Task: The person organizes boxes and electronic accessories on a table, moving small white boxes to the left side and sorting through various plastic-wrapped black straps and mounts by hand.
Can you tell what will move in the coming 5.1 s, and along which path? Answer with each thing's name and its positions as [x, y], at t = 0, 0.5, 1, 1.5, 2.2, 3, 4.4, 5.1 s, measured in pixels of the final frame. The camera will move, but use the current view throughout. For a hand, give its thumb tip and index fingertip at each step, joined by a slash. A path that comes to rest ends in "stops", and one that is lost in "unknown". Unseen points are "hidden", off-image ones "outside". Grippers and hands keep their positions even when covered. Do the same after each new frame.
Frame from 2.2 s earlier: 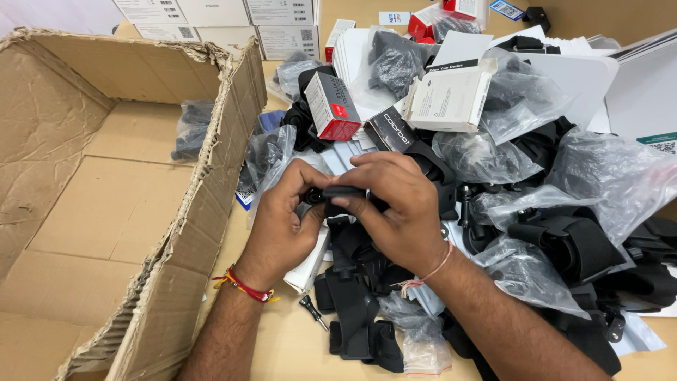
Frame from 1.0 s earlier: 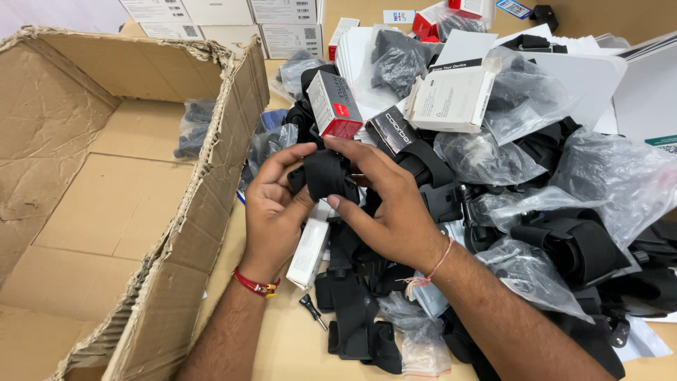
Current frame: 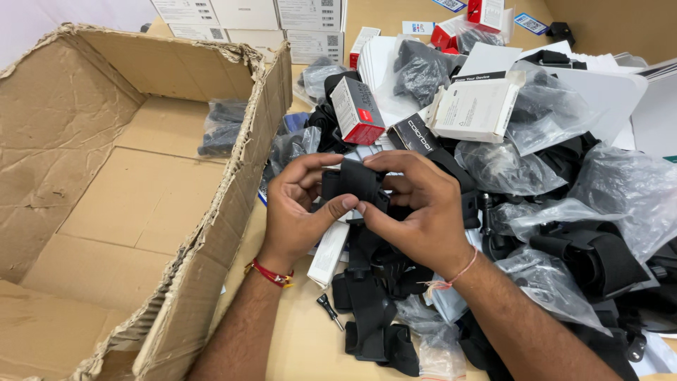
black elastic strap: [354, 185] [208, 62] [221, 113] [230, 110] stops
black elastic strap: [457, 178] [457, 178] [457, 178] [457, 178] [435, 164] [387, 190] [424, 176] [385, 205]
left hand: [353, 200]/[340, 160] [325, 175]/[323, 163] [326, 174]/[322, 176] [327, 177]/[325, 181] [369, 213]/[362, 183] [371, 201]/[374, 181] [387, 211]/[376, 188] [357, 188]/[352, 179]
right hand: [362, 204]/[370, 162] [229, 97]/[198, 44] [215, 90]/[250, 108] [349, 156]/[345, 143] [408, 166]/[407, 125] [411, 145]/[399, 122] [454, 138]/[434, 122] [397, 201]/[394, 187]

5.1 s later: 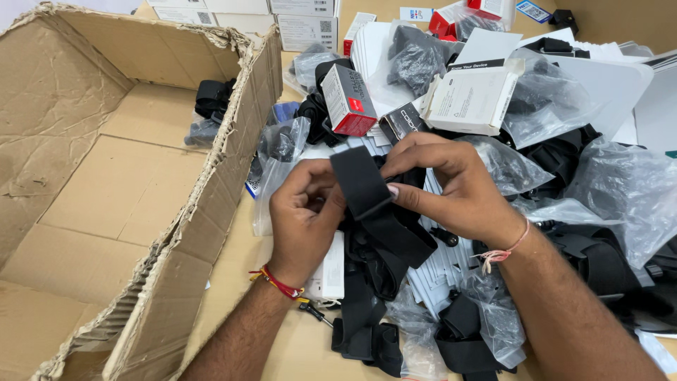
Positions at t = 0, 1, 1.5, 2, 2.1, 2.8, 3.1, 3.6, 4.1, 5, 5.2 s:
black elastic strap: [376, 201] [381, 202] [378, 209] [375, 211] [374, 212] [383, 204] [384, 204] [351, 170] [354, 179] [387, 199] [397, 200]
left hand: [346, 184]/[342, 173] [363, 197]/[351, 170] [353, 189]/[356, 175] [347, 192]/[350, 172] [347, 190]/[349, 169] [363, 212]/[320, 152] [365, 204]/[363, 181] [321, 174]/[320, 156] [329, 173]/[321, 157] [368, 210]/[370, 180] [389, 229]/[386, 186]
right hand: [388, 197]/[384, 183] [396, 191]/[374, 143] [387, 208]/[369, 192] [381, 219]/[366, 199] [372, 215]/[364, 197] [377, 194]/[372, 170] [375, 196]/[373, 158] [367, 212]/[385, 124] [387, 215]/[350, 204] [382, 186]/[383, 175] [387, 171]/[388, 160]

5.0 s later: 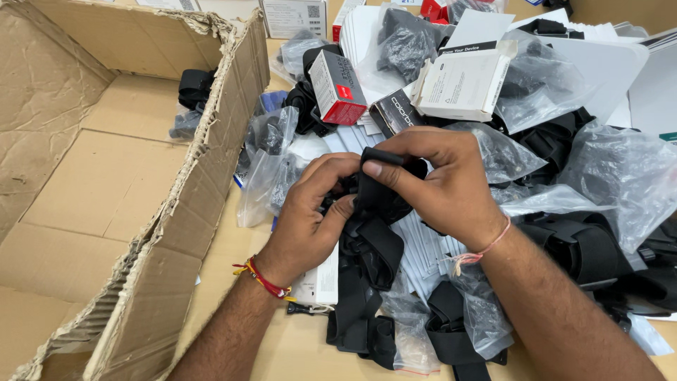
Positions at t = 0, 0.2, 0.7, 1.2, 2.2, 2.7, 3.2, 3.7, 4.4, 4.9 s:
black elastic strap: [381, 185] [390, 185] [378, 185] [379, 193] [376, 169] [361, 171] [354, 160] [357, 159] [210, 23] [165, 64]
left hand: [360, 196]/[363, 166] [382, 215]/[379, 172] [352, 201]/[359, 174] [353, 206]/[362, 172] [365, 202]/[354, 168] [363, 195]/[347, 165] [362, 185]/[344, 147] [368, 187]/[347, 159] [309, 153]/[299, 162] [313, 164]/[301, 163]
right hand: [375, 172]/[376, 160] [380, 156]/[381, 144] [367, 170]/[374, 139] [374, 161]/[377, 168] [401, 133]/[394, 114] [387, 166]/[370, 154] [369, 183]/[365, 133] [372, 188]/[364, 125] [221, 31]/outside [208, 57]/[204, 47]

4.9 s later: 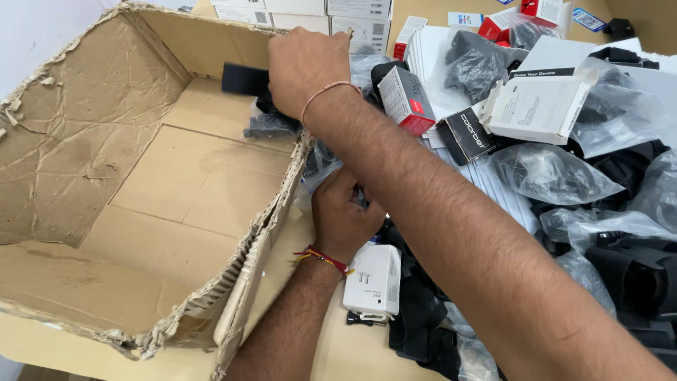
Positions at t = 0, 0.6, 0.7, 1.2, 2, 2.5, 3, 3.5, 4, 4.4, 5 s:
black elastic strap: [252, 81] [248, 108] stops
black elastic strap with buckles: [413, 259] [413, 259] [413, 259] [413, 259] [443, 230] [444, 191] [444, 187] [436, 194] [438, 194] [436, 196] [426, 200]
left hand: [383, 182]/[372, 180] [384, 181]/[373, 187] [381, 180]/[372, 187] [388, 183]/[379, 189] [398, 192]/[391, 196] [426, 204]/[405, 168] [433, 219]/[415, 156] [417, 199]/[411, 164] [426, 202]/[412, 179] [420, 198]/[410, 178] [412, 192]/[400, 180]
right hand: [291, 77]/[287, 68] [295, 78]/[281, 83] [293, 72]/[284, 74] [446, 188]/[433, 173] [447, 236]/[429, 216] [463, 179]/[441, 164] [467, 174]/[457, 167] [447, 197]/[450, 185] [454, 187]/[448, 191] [452, 192]/[449, 191] [435, 216]/[449, 203]

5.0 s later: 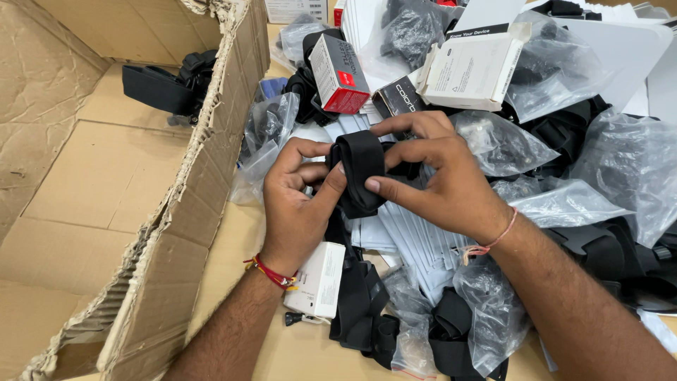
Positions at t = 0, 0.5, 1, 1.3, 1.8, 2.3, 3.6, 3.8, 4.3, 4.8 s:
black elastic strap with buckles: [358, 173] [350, 168] [350, 165] [350, 167] [357, 173] [367, 177] [343, 163] [354, 169] [367, 170] [346, 155]
left hand: [345, 166]/[333, 154] [335, 162]/[324, 151] [330, 164]/[324, 146] [341, 169]/[327, 147] [350, 173]/[339, 152] [365, 185]/[344, 157] [345, 165]/[323, 139] [352, 178]/[337, 143] [365, 182]/[347, 148] [333, 160]/[318, 134]
right hand: [372, 190]/[387, 174] [369, 229]/[359, 174] [363, 220]/[366, 192] [365, 212]/[364, 190] [373, 178]/[381, 172] [371, 175]/[382, 151] [377, 186]/[370, 149] [375, 186]/[376, 152] [370, 185]/[382, 129] [366, 199]/[394, 136]

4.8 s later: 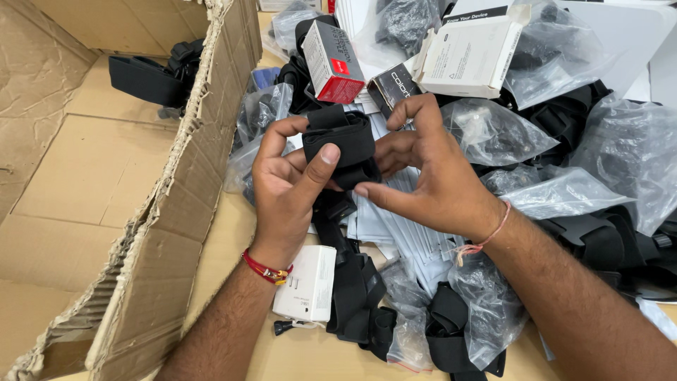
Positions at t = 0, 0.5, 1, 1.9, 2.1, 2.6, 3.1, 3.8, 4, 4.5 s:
black elastic strap with buckles: [342, 146] [326, 140] [323, 142] [346, 155] [344, 153] [348, 151] [365, 164] [352, 164] [349, 166] [352, 139]
left hand: [328, 151]/[313, 125] [309, 137]/[300, 114] [309, 139]/[284, 120] [344, 154]/[322, 137] [337, 148]/[318, 136] [346, 157]/[328, 144] [363, 175]/[343, 157] [354, 172]/[334, 151] [354, 177]/[337, 152] [326, 172]/[300, 118]
right hand: [363, 190]/[391, 126] [358, 199]/[363, 182] [352, 223]/[369, 185] [368, 188]/[388, 173] [369, 191]/[377, 187] [360, 183]/[372, 173] [378, 149]/[384, 147] [366, 171]/[362, 141] [367, 174]/[357, 140] [370, 150]/[370, 130]

